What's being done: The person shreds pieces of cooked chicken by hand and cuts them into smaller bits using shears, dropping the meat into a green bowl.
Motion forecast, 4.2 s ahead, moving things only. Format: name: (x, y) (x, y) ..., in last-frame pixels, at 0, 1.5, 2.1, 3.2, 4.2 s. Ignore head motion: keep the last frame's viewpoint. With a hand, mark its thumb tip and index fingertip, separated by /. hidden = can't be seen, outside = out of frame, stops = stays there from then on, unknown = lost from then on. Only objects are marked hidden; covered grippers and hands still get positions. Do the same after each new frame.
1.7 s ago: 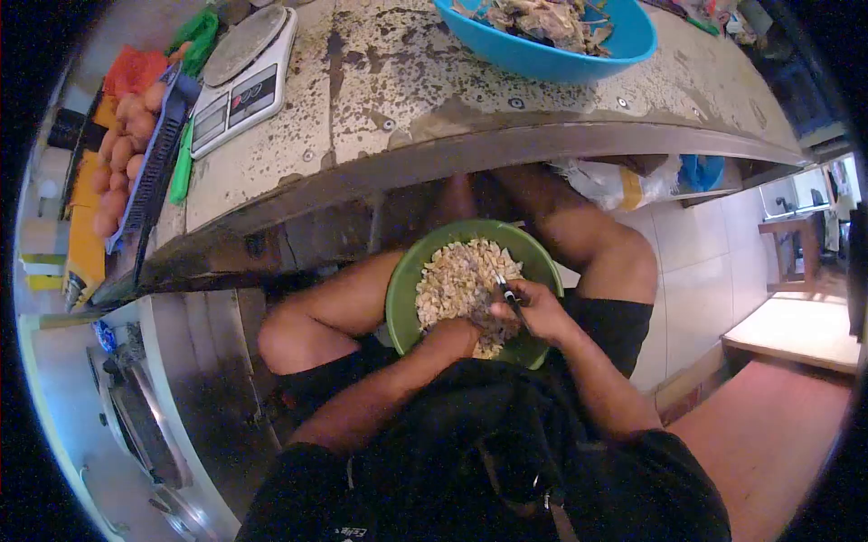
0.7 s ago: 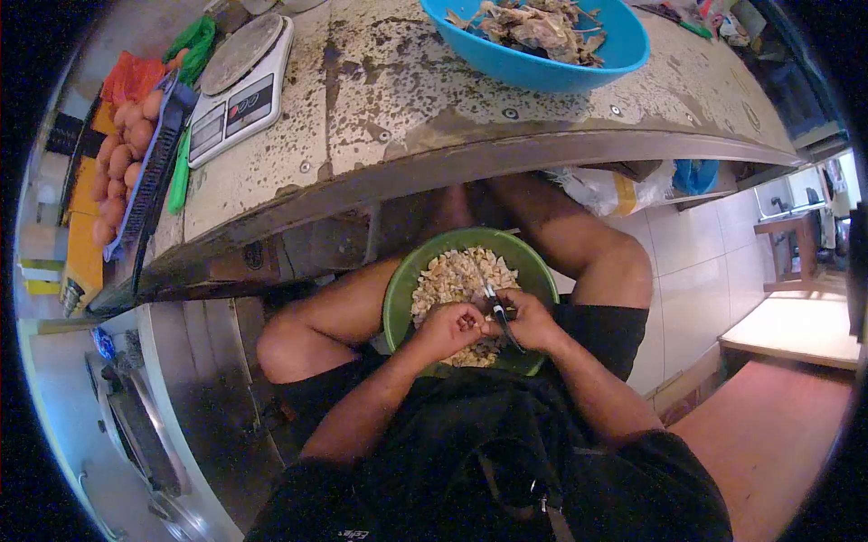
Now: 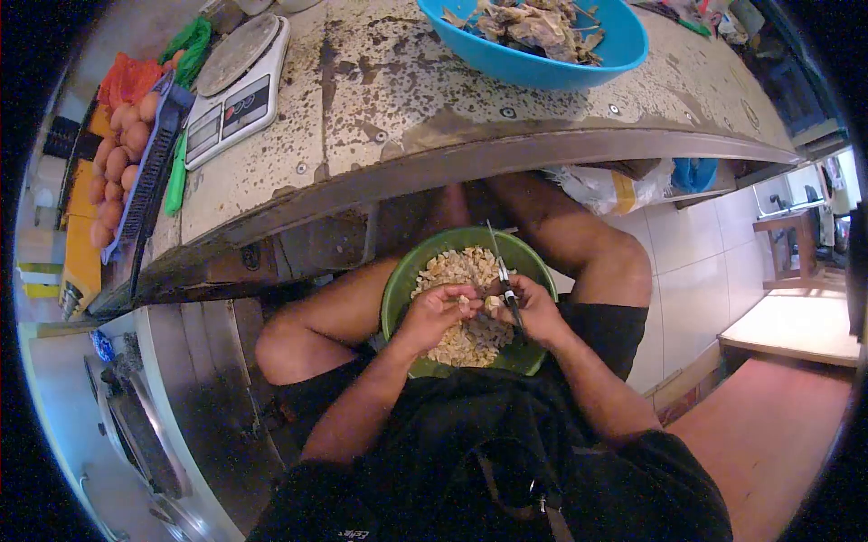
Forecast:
black-handled kitchen shears: (506, 282) (489, 316) (488, 318) stops
small piece of cooked chicken: (469, 301) (443, 283) (452, 285) stops
left hand: (469, 304)/(471, 286) (444, 279)/(437, 272) (447, 287)/(444, 279) (449, 295)/(439, 284) (453, 291)/(444, 279)
right hand: (493, 312)/(496, 283) (485, 336)/(483, 312) (483, 342)/(483, 322) (484, 348)/(486, 331) (478, 343)/(478, 331)

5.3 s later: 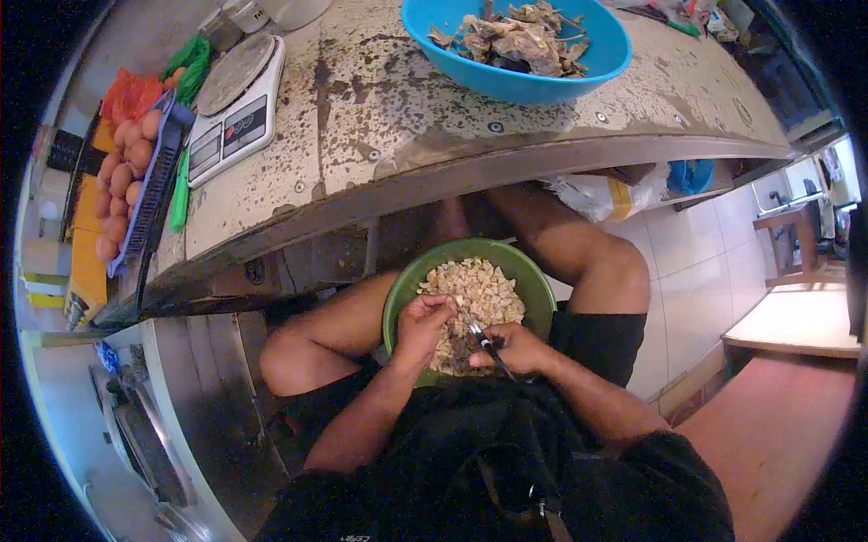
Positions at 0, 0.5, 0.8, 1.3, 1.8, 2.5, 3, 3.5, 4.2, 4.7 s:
left hand: (451, 302)/(446, 296) (440, 294)/(439, 289) (439, 292)/(438, 284) (452, 301)/(449, 295) (443, 296)/(441, 293) (448, 299)/(447, 297) (445, 295)/(445, 287) (443, 299)/(437, 292) (438, 304)/(434, 296) (397, 272)/(396, 259)
right hand: (472, 358)/(477, 347) (472, 349)/(478, 345) (474, 352)/(474, 348) (470, 343)/(465, 342) (475, 351)/(470, 340) (470, 355)/(480, 347) (471, 349)/(473, 342) (475, 357)/(474, 337) (479, 361)/(480, 341) (481, 349)/(485, 324)

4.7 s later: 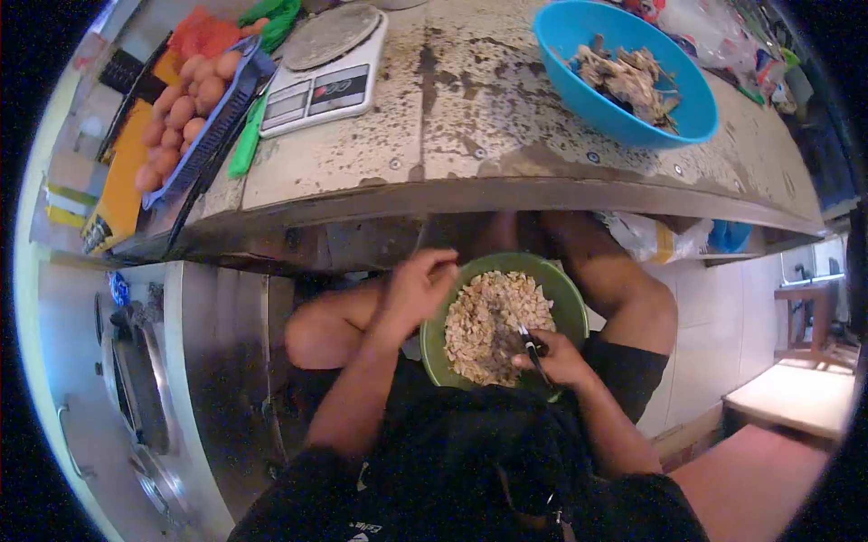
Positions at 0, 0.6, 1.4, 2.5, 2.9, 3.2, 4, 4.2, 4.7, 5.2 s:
left hand: (454, 271)/(454, 258) (413, 200)/(409, 199) (412, 190)/(408, 191) (491, 306)/(490, 299) (488, 304)/(486, 297) (490, 309)/(490, 304) (496, 312)/(487, 306) (492, 309)/(487, 304) (486, 305)/(485, 302) (483, 303)/(487, 298)
right hand: (514, 361)/(521, 338) (510, 355)/(516, 329) (510, 357)/(513, 332) (511, 365)/(505, 351) (513, 365)/(506, 347) (515, 363)/(507, 344) (508, 362)/(501, 344) (507, 360)/(504, 346) stops

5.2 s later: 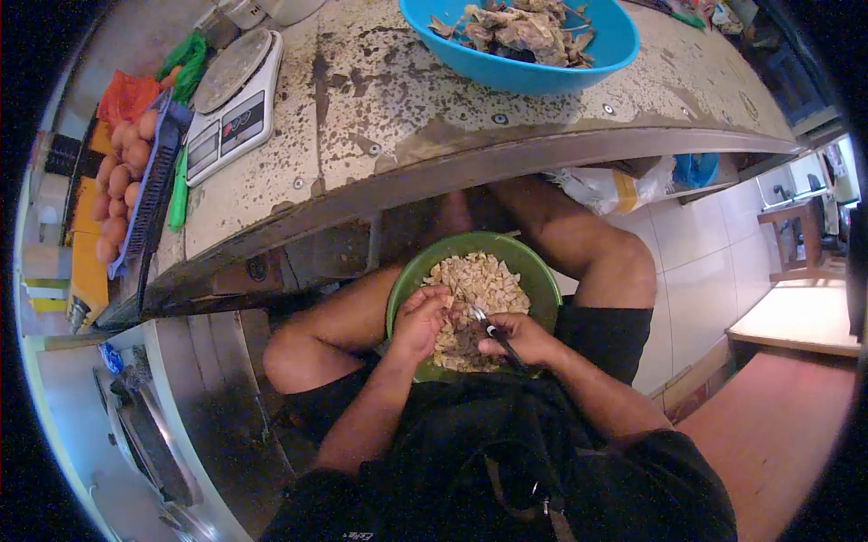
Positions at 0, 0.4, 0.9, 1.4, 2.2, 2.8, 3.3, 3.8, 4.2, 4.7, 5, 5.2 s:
black-handled kitchen shears: (487, 325) (486, 331) (484, 332) (502, 310) (496, 309) (492, 312) (493, 311) (495, 304) (506, 300) (495, 306) (503, 296) (504, 295)
pale chunk of cooked chicken: hidden hidden hidden hidden hidden hidden hidden (384, 258) (471, 324) (480, 322) stops
left hand: (442, 292)/(445, 286) (441, 289)/(439, 280) (453, 299)/(445, 294) (445, 307)/(443, 292) (342, 215)/(338, 211) (345, 217)/(343, 210) (352, 209)/(351, 202) (384, 260)/(381, 242) (470, 330)/(471, 297) (474, 336)/(479, 302) (486, 333)/(475, 300) (486, 334)/(475, 301)
right hand: (479, 344)/(477, 331) (480, 353)/(475, 334) (478, 354)/(471, 335) (488, 332)/(489, 315) (485, 331)/(486, 315) (482, 334)/(484, 314) (482, 331)/(483, 312) (485, 328)/(486, 302) (488, 318)/(491, 293) (484, 333)/(490, 299) (485, 326)/(493, 295) (486, 323)/(495, 295)

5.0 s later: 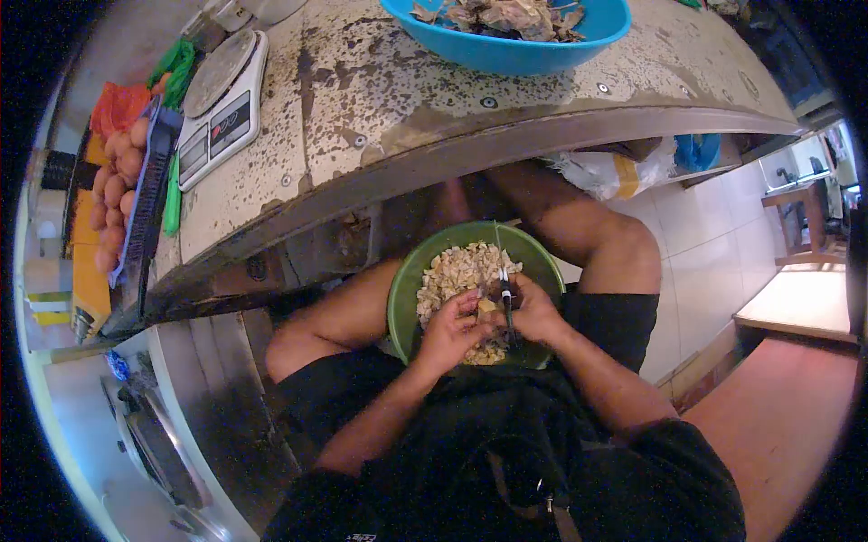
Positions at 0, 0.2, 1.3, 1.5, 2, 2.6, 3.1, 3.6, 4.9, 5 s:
black-handled kitchen shears: (505, 286) (506, 285) (492, 317) (487, 321) (486, 320) (484, 319) (490, 310) (499, 301) (499, 296) (497, 295)
pale chunk of cooked chicken: (486, 310) (486, 310) (444, 287) (445, 282) (453, 291) (454, 296) (453, 294) hidden hidden hidden
left hand: (488, 324)/(477, 290) (489, 325)/(477, 292) (440, 283)/(433, 272) (437, 281)/(429, 270) (451, 289)/(442, 278) (448, 288)/(437, 279) (447, 288)/(434, 276) (443, 289)/(437, 286) (465, 335)/(465, 331) (465, 334)/(465, 330)
right hand: (487, 317)/(495, 285) (488, 315)/(497, 285) (486, 338)/(478, 319) (485, 345)/(475, 326) (482, 343)/(475, 328) (483, 345)/(475, 321) (484, 337)/(483, 317) (490, 322)/(493, 306) (489, 319)/(500, 284) (488, 320)/(499, 284)

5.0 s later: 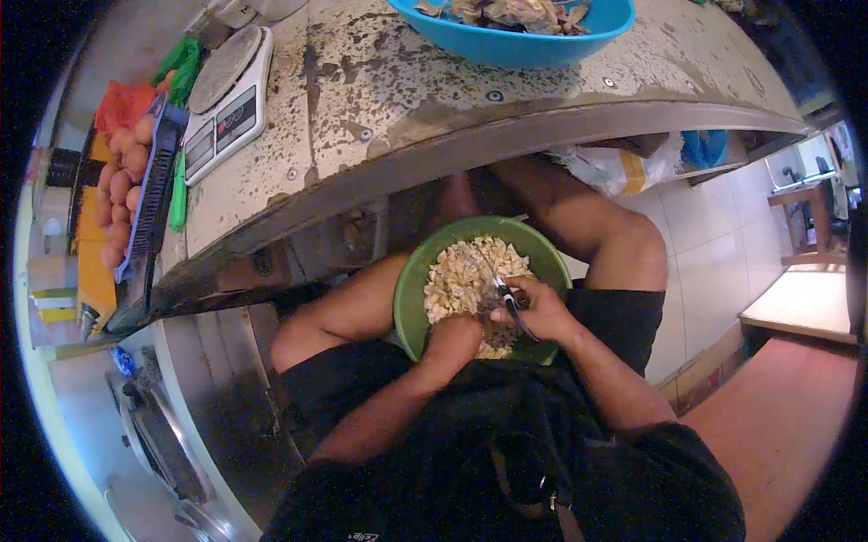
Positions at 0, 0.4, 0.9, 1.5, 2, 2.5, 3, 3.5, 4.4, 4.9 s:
black-handled kitchen shears: (503, 290) (504, 292) (502, 289) (505, 286) (508, 285) (509, 283) (495, 305) (492, 312) stops
pale piece of cooked chicken: hidden hidden hidden (488, 310) (487, 310) (486, 310) (451, 285) (463, 288) stops
left hand: (471, 330)/(471, 325) (474, 328)/(472, 326) (479, 329)/(472, 324) (488, 311)/(484, 301) (482, 302)/(482, 300) (472, 289)/(479, 293) (441, 269)/(446, 268) (454, 286)/(454, 288) stops
right hand: (494, 315)/(505, 279) (494, 317)/(506, 278) (497, 319)/(508, 278) (498, 310)/(503, 273) (500, 311)/(505, 272) (497, 311)/(502, 271) (491, 328)/(491, 294) (496, 338)/(486, 317) (493, 336)/(486, 313) (498, 342)/(488, 320)

